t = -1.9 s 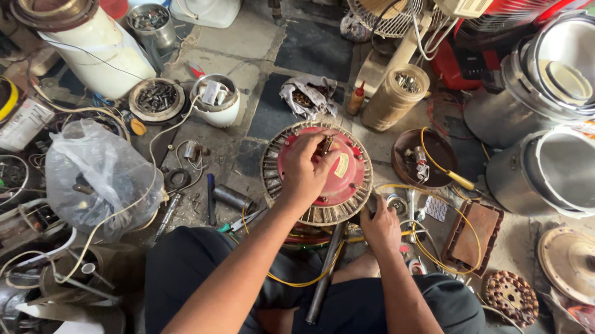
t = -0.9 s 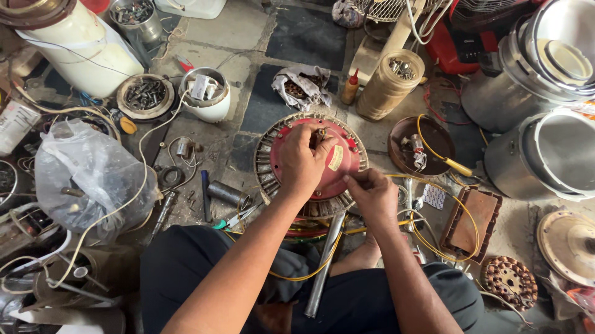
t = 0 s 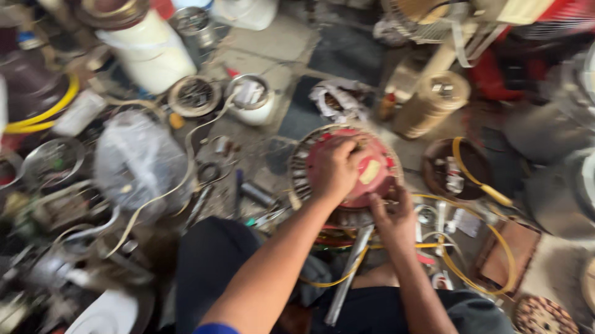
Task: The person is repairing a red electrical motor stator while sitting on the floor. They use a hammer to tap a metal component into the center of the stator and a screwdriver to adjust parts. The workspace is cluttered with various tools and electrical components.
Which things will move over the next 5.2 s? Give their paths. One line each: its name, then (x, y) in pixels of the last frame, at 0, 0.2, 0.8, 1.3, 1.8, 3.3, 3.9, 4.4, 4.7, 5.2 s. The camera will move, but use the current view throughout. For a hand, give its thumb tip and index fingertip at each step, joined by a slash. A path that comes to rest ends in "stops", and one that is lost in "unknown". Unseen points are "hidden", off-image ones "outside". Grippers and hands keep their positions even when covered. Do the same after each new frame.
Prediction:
red round motor housing with shaft: (350, 169) (355, 165) (357, 170) (364, 168) (356, 169) (355, 166) (347, 165) (350, 168) stops
thick steel cylinder used as hammer: hidden hidden hidden (409, 219) (408, 216) (444, 228) (450, 221) (443, 223) (426, 213) (408, 168)
left hand: (366, 150)/(362, 147) (365, 149)/(360, 138) (321, 164)/(313, 155) (264, 169)/(262, 161) (320, 164)/(310, 155) (356, 155)/(348, 128) (376, 145)/(356, 137) (373, 145)/(366, 140) (366, 147)/(359, 134) (316, 157)/(310, 145)
right hand: (373, 197)/(393, 183) (372, 196)/(392, 182) (394, 206)/(405, 193) (420, 217)/(425, 213) (396, 225)/(421, 222) (423, 234)/(437, 238) (431, 226)/(435, 238) (427, 228)/(433, 241) (418, 217)/(434, 227) (409, 181)/(402, 177)

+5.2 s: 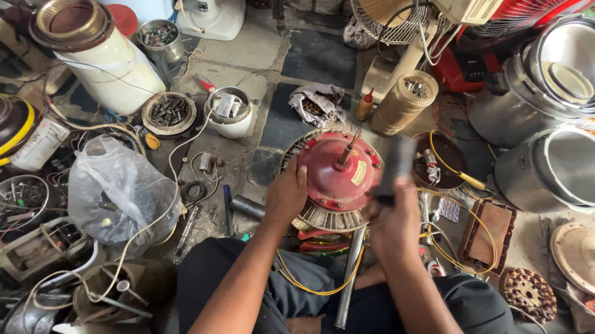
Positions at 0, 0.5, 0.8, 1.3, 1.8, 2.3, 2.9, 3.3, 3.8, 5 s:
red round motor housing with shaft: (338, 173) (339, 172) (334, 174) (341, 171) (340, 172) (344, 171) (355, 163) (349, 164) (340, 165) (344, 171)
thick steel cylinder used as hammer: (396, 169) (415, 170) (418, 227) (407, 224) (402, 216) (399, 220) stops
left hand: (304, 167)/(296, 154) (308, 166)/(297, 150) (348, 159)/(343, 142) (362, 155)/(342, 149) (352, 153)/(348, 146) (372, 155)/(348, 152) (378, 163)/(365, 153) unknown
right hand: (398, 182)/(391, 178) (412, 191)/(423, 170) (421, 233)/(424, 225) (406, 232)/(408, 228) (396, 227)/(417, 215) (367, 245)/(373, 244) (219, 200)/(216, 192) (209, 197)/(206, 192) (223, 187)/(228, 184) (330, 258)/(333, 259)

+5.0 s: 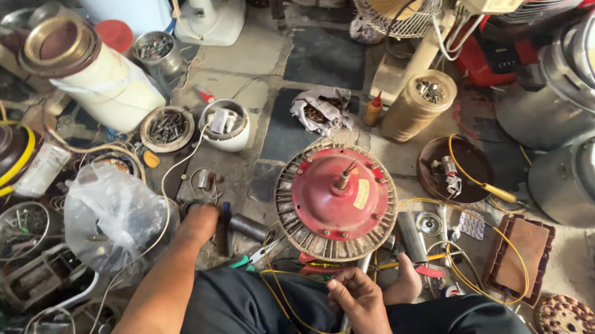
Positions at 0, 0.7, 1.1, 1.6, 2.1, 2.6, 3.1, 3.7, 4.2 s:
small metal bolt: hidden (339, 298) (343, 316) (357, 283) hidden hidden hidden hidden hidden
left hand: (213, 218)/(218, 217) (334, 291)/(339, 283) (335, 313)/(343, 303) (345, 276)/(348, 257) (352, 177)/(350, 168) (351, 173)/(346, 167) (374, 145)/(365, 165) (354, 175)/(352, 166) (348, 180)/(347, 162)
right hand: (332, 284)/(336, 284) (346, 308)/(347, 305) (350, 328)/(352, 323) (368, 291)/(369, 283) (389, 167)/(389, 166) (379, 193)/(382, 204) (368, 228)/(377, 222) (395, 205)/(396, 195) (400, 206)/(401, 203)

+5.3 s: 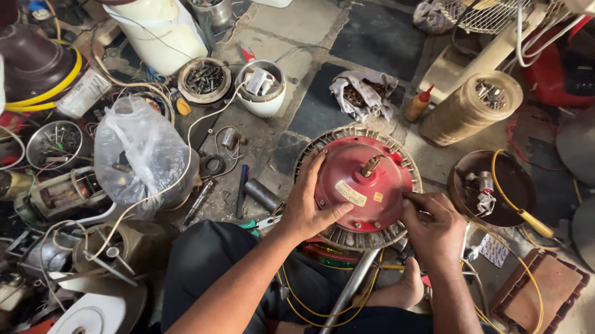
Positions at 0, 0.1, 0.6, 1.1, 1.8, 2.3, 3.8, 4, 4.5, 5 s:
left hand: (349, 207)/(320, 151) (350, 207)/(321, 151) (349, 204)/(321, 154) (348, 203)/(323, 153) (345, 200)/(322, 155) (339, 196)/(320, 152) (230, 198)/(231, 185) (258, 185)/(250, 179) (324, 316)/(317, 313) (319, 324)/(311, 319)
right hand: (407, 203)/(408, 193) (407, 203)/(409, 195) (405, 200)/(411, 201) (404, 201)/(412, 201) (404, 199)/(410, 200) (404, 202)/(413, 201) (458, 206)/(454, 212) (388, 255)/(388, 244) outside/(338, 324) outside

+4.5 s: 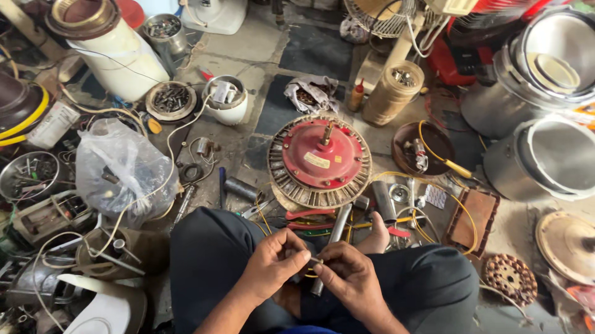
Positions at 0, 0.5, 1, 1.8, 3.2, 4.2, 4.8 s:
red round motor housing with shaft: (322, 153) (322, 153) (322, 153) (330, 150) (333, 147) (327, 149) (320, 148)
left hand: (308, 255)/(302, 255) (305, 260)/(298, 258) (315, 262)/(314, 257) (339, 131)/(338, 118) (312, 133)/(308, 117) (311, 152)/(297, 133) (287, 134)/(285, 129)
right hand: (317, 270)/(321, 262) (315, 272)/(324, 269) (322, 263)/(321, 259) (393, 211)/(389, 206) (375, 199)/(373, 193) (356, 126)/(356, 122) (356, 153)/(358, 150)

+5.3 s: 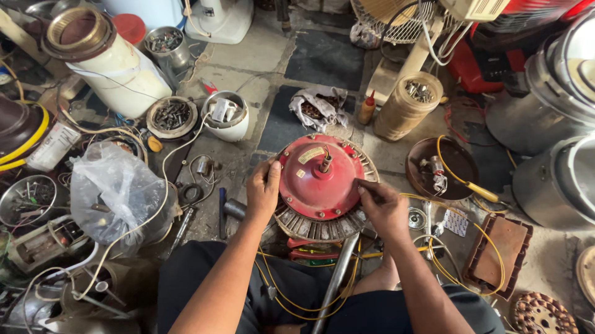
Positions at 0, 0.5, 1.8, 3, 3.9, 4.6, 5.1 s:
thick steel cylinder used as hammer: hidden hidden hidden hidden (395, 217) (417, 177) (433, 194)
left hand: (276, 163)/(279, 160) (274, 163)/(277, 159) (274, 163)/(277, 159) (334, 165)/(324, 159) (326, 145)/(336, 144) (278, 173)/(273, 158) (287, 174)/(278, 157)
right hand: (361, 191)/(361, 184) (358, 190)/(362, 186) (356, 191)/(363, 187) (359, 189)/(363, 186) (383, 225)/(406, 216) (408, 197)/(410, 180) (417, 195)/(423, 193)

